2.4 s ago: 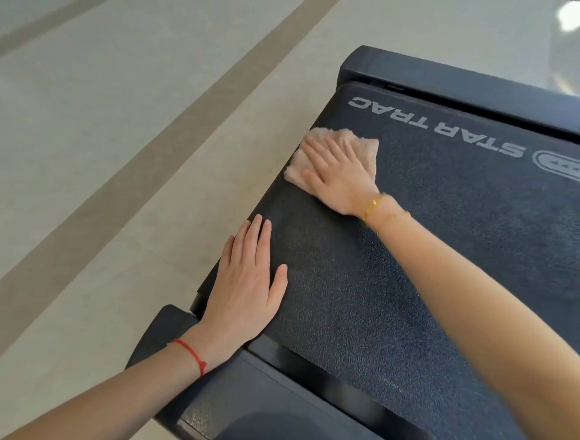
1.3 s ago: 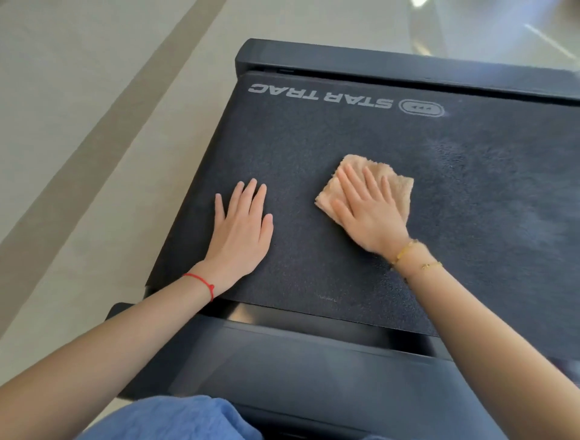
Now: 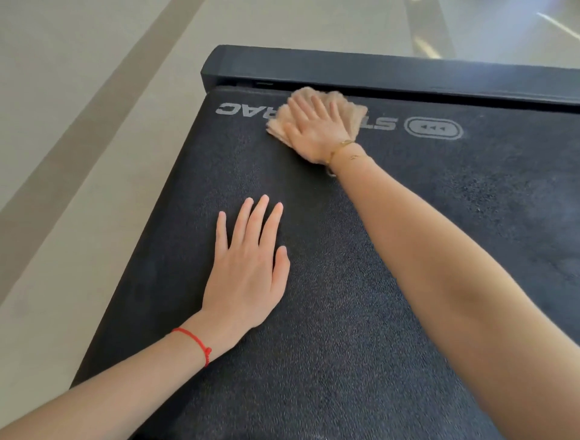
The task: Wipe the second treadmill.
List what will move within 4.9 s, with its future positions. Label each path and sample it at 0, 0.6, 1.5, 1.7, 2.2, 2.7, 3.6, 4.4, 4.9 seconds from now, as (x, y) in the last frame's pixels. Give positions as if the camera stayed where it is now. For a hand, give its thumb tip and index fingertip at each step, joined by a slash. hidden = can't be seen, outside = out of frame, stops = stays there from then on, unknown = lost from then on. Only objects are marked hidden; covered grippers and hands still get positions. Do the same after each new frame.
beige cleaning cloth: (317, 120) (381, 123) (454, 219) (389, 295) (470, 302) (471, 347) (464, 182) (395, 146) (493, 177)
left hand: (282, 244)/(275, 203) (283, 245)/(277, 204) (280, 245)/(277, 206) (279, 247)/(275, 207) (279, 248)/(273, 208) (335, 239)/(330, 199) (374, 231)/(365, 192) stops
right hand: (287, 122)/(292, 99) (350, 124)/(356, 100) (421, 226)/(424, 187) (355, 312)/(348, 262) (430, 309)/(434, 259) (431, 358)/(426, 300) (430, 185)/(431, 153) (372, 156)/(364, 127) (459, 184)/(458, 150)

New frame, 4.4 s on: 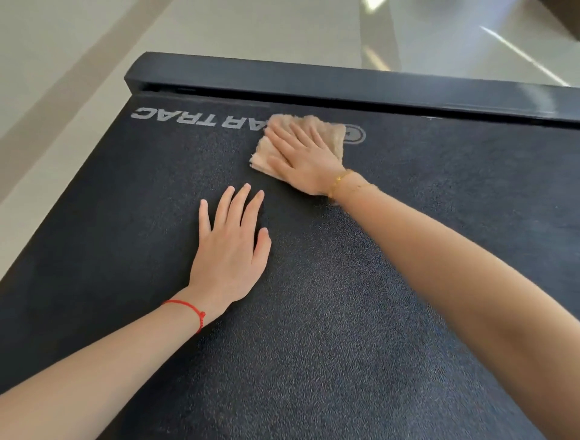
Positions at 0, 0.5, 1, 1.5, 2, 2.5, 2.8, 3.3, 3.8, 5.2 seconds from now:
beige cleaning cloth: (297, 148) (381, 177) (411, 217) (419, 319) (384, 382) (352, 325) (409, 218) (392, 190) (271, 155) (395, 235)
right hand: (272, 157)/(270, 130) (349, 183)/(352, 152) (377, 224)/(380, 188) (387, 330)/(381, 280) (348, 404)/(337, 341) (315, 345)/(307, 290) (379, 221)/(383, 187) (364, 198)/(364, 165) (247, 167)/(242, 140) (366, 246)/(362, 205)

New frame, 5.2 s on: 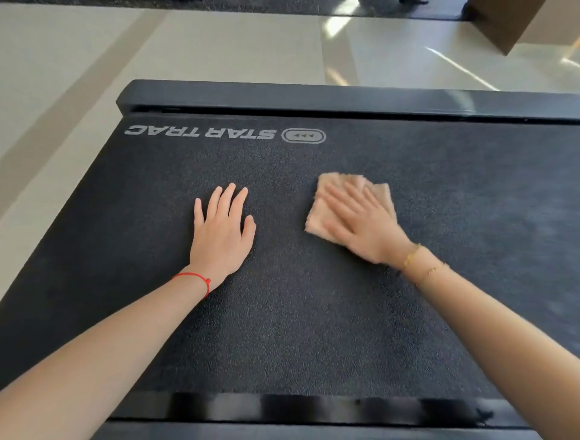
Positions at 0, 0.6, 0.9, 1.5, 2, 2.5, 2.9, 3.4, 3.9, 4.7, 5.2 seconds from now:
beige cleaning cloth: (351, 209) (372, 232) (352, 203) (306, 132) (317, 132) (328, 169) (318, 225) (388, 223) (378, 317) (486, 249) (449, 239)
left hand: (248, 215)/(241, 189) (247, 216)/(241, 188) (247, 216)/(241, 189) (247, 215)/(239, 188) (247, 215)/(240, 187) (248, 215)/(241, 188) (247, 217)/(241, 189) (263, 219)/(258, 191) (322, 226)/(322, 198) (366, 219)/(362, 191) (365, 220)/(353, 190)
right hand: (329, 220)/(323, 188) (350, 242)/(344, 210) (322, 210)/(321, 182) (280, 134)/(282, 117) (295, 135)/(296, 116) (310, 177)/(303, 153) (296, 240)/(285, 208) (363, 229)/(364, 199) (351, 332)/(346, 285) (462, 256)/(454, 223) (427, 256)/(411, 222)

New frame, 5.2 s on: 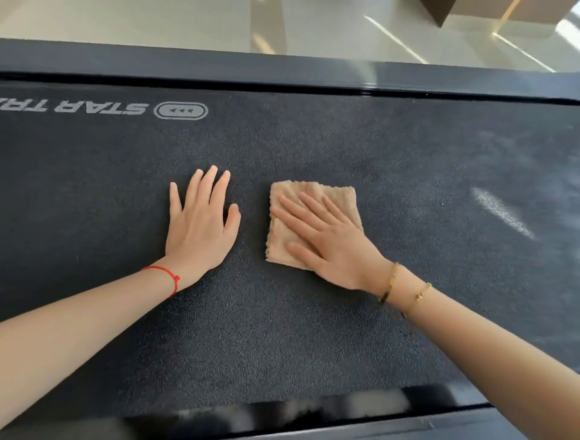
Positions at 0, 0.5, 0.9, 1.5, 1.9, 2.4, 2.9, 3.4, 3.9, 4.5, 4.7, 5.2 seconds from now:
beige cleaning cloth: (314, 224) (281, 151) (319, 120) (334, 120) (322, 227) (315, 264) (415, 244) (428, 285) (411, 323) (369, 298) (410, 284) (415, 262)
left hand: (232, 206)/(222, 172) (232, 202)/(223, 169) (233, 202)/(224, 169) (234, 201)/(225, 169) (233, 203)/(225, 170) (233, 203)/(227, 172) (291, 217)/(285, 182) (307, 221)/(300, 186) (307, 223)/(300, 189) (307, 224)/(300, 189) (307, 224)/(300, 189) (324, 209)/(310, 177)
right hand: (290, 243)/(277, 207) (256, 159)/(252, 132) (296, 122)/(296, 102) (309, 124)/(312, 101) (298, 247)/(283, 209) (287, 282)/(276, 241) (386, 250)/(389, 215) (398, 287)/(401, 249) (380, 336)/(376, 288) (338, 308)/(333, 266) (381, 293)/(378, 252) (389, 273)/(377, 235)

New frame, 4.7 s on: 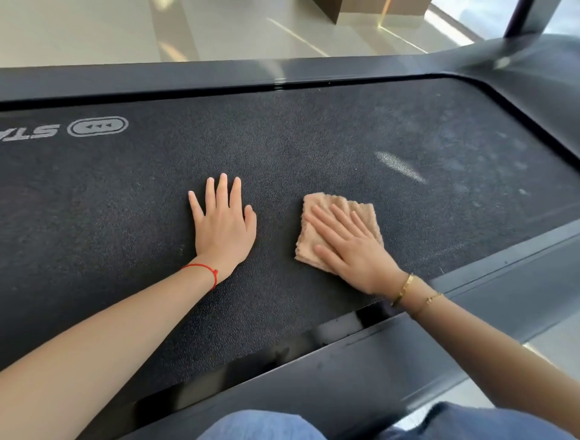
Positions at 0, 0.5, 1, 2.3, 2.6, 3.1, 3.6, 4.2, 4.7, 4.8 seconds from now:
beige cleaning cloth: (338, 233) (339, 215) (313, 152) (301, 105) (262, 123) (330, 170) (359, 186) (365, 225) (385, 219) (378, 241)
left hand: (246, 206)/(233, 176) (259, 190)/(240, 165) (260, 192)/(242, 166) (265, 188)/(241, 166) (266, 188)/(242, 167) (263, 191)/(242, 168) (264, 191)/(243, 167) (270, 194)/(254, 170) (269, 194)/(255, 171) (277, 193)/(264, 171)
right hand: (318, 246)/(309, 214) (321, 229)/(306, 201) (295, 162)/(285, 139) (283, 108)/(280, 91) (248, 134)/(234, 113) (315, 184)/(302, 159) (340, 198)/(331, 171) (347, 242)/(332, 211) (363, 234)/(354, 203) (358, 260)/(344, 226)

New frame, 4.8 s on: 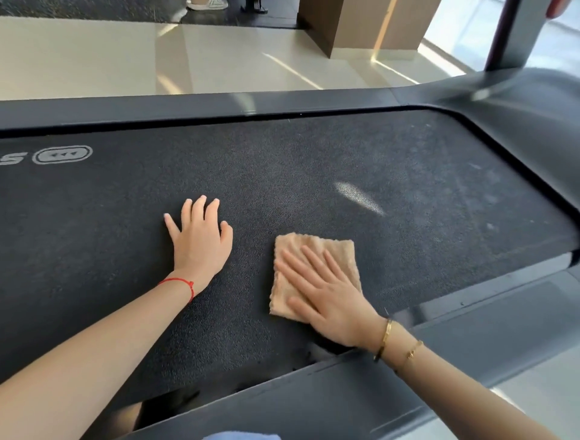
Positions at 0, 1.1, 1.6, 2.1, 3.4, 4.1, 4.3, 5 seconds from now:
beige cleaning cloth: (314, 277) (346, 207) (329, 164) (336, 155) (350, 159) (358, 192) (351, 249) (370, 265)
left hand: (222, 223)/(212, 200) (279, 212)/(267, 188) stops
right hand: (292, 296)/(281, 260) (329, 219)/(317, 195) (312, 171)/(304, 153) (321, 160)/(314, 142) (335, 166)/(331, 147) (340, 201)/(332, 178) (337, 269)/(318, 241) (356, 287)/(335, 257)

